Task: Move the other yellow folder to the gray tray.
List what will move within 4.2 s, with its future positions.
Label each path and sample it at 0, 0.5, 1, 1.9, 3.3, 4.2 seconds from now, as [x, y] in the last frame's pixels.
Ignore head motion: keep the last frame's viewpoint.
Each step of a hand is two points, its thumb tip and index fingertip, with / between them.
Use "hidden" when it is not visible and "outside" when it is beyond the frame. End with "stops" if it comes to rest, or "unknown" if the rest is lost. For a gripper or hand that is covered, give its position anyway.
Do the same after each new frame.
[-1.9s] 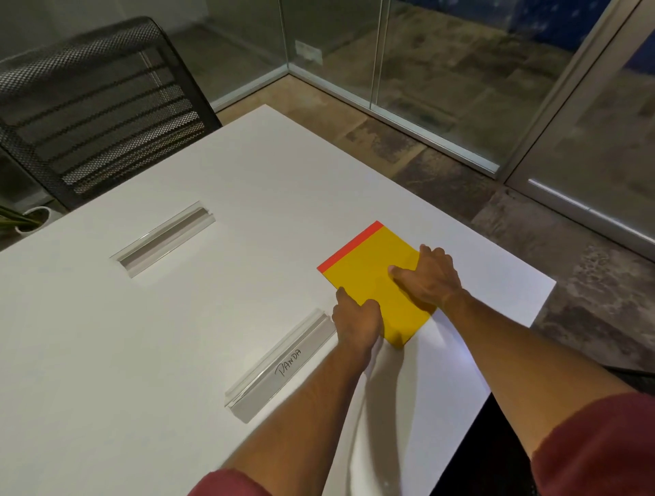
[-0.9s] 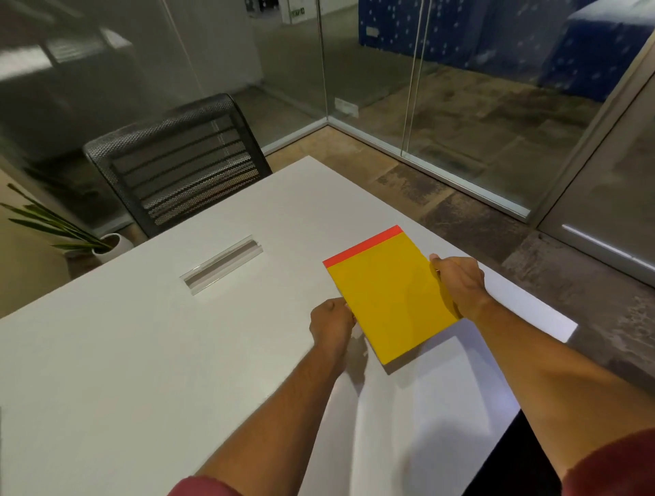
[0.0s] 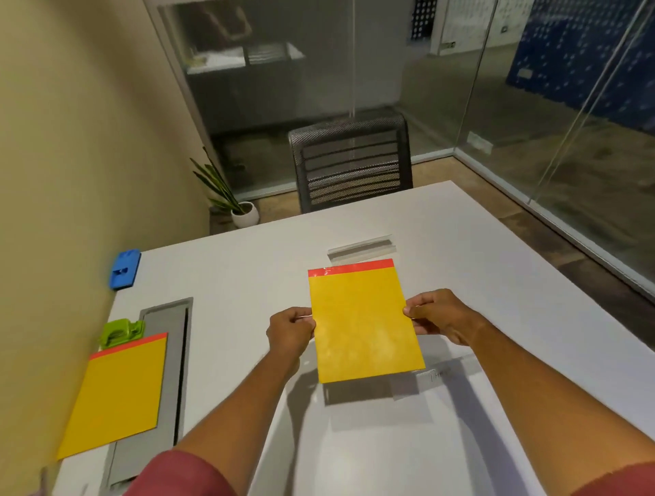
yellow folder with red strip: [362, 319] [266, 357] [197, 377] [142, 389] [123, 388] [113, 395]
left hand: [306, 330]/[313, 317] [196, 372]/[203, 360] [133, 393]/[115, 378] [112, 378]/[78, 346] [109, 387]/[74, 351] [102, 478]/[40, 431]
right hand: [403, 315]/[402, 312] [299, 350]/[301, 348] [226, 369]/[225, 369] [171, 376]/[171, 377] [135, 366]/[151, 370] [115, 468]/[145, 392]

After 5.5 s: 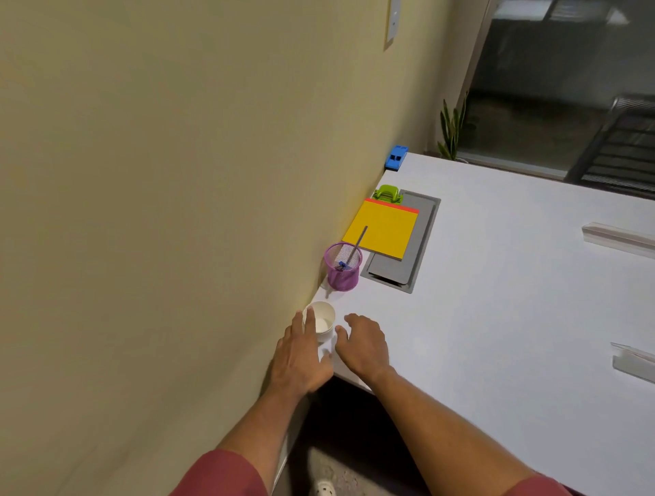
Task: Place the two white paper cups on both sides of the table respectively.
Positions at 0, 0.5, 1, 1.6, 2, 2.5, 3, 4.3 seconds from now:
white paper cup: [321, 317] [317, 317] [326, 311] [416, 303] [503, 317] [606, 329] outside outside
white paper cup: [322, 328] [322, 328] [326, 322] [410, 317] [490, 329] [587, 341] [605, 336] [625, 324]
left hand: [329, 352]/[308, 306] [318, 344]/[298, 299] [317, 339]/[300, 292] [415, 334]/[408, 292] [500, 351]/[497, 314] [623, 369]/[598, 326] [628, 364]/[614, 327] [654, 345]/[640, 312]
right hand: [337, 325]/[345, 316] [332, 311]/[342, 310] [344, 311]/[347, 309] [441, 313]/[434, 315] [539, 334]/[530, 335] [648, 347]/[644, 348] outside outside

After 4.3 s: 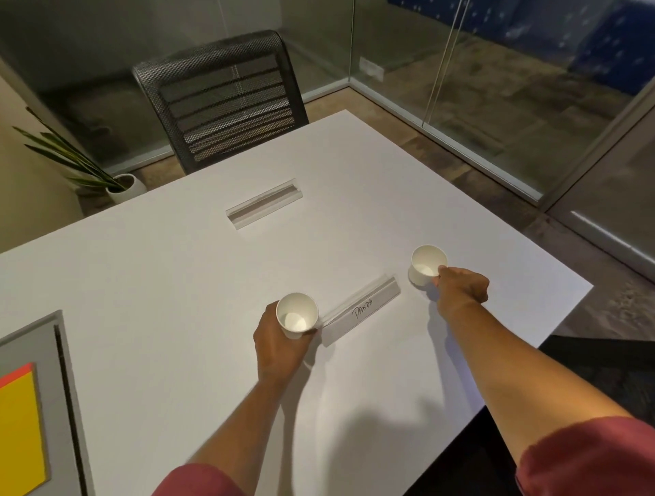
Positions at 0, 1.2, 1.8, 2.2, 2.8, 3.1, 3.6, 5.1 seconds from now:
white paper cup: [297, 316] [288, 311] [285, 330] [321, 378] outside outside hidden outside
left hand: [320, 327]/[292, 307] [318, 326]/[283, 306] [309, 346]/[278, 313] [341, 429]/[276, 328] outside/[415, 393] outside unknown
right hand: [440, 269]/[442, 270] [355, 288]/[364, 272] [265, 359]/[290, 305] [299, 422]/[354, 347] outside outside unknown

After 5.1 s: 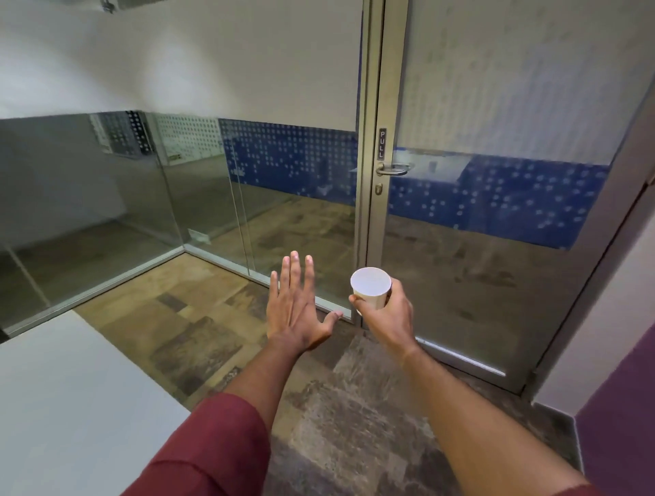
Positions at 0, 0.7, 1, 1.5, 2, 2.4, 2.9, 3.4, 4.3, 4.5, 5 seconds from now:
white paper cup: [370, 288] [305, 205] [257, 182] [195, 178] [129, 171] [57, 176] outside outside outside outside outside
left hand: [341, 308]/[304, 255] [286, 217]/[253, 189] [245, 196]/[212, 173] [185, 189]/[152, 169] [125, 183]/[87, 166] [51, 188]/[6, 174] outside outside outside outside outside
right hand: [351, 296]/[375, 282] [292, 208]/[304, 200] [247, 188]/[256, 179] [185, 180]/[193, 175] [123, 174]/[129, 169] [51, 181]/[55, 175] outside outside outside outside outside

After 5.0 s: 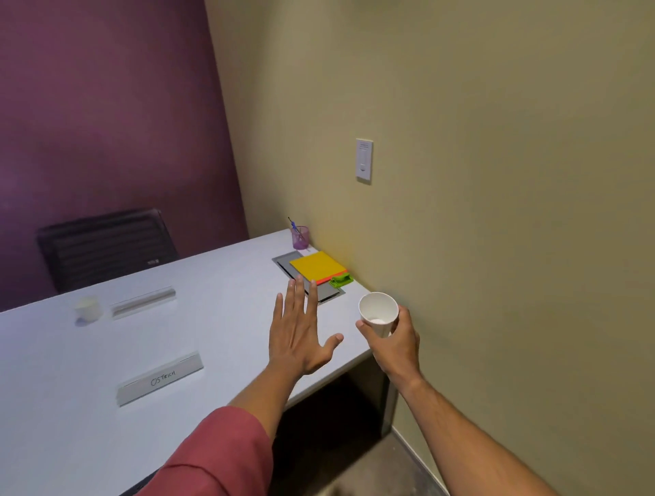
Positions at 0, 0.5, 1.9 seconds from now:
white paper cup: [379, 314] [313, 279] [225, 313]
left hand: [342, 330]/[309, 278] [287, 294]/[254, 261] [220, 333]/[175, 323]
right hand: [357, 323]/[382, 307] [298, 289]/[314, 273] [221, 324]/[223, 308]

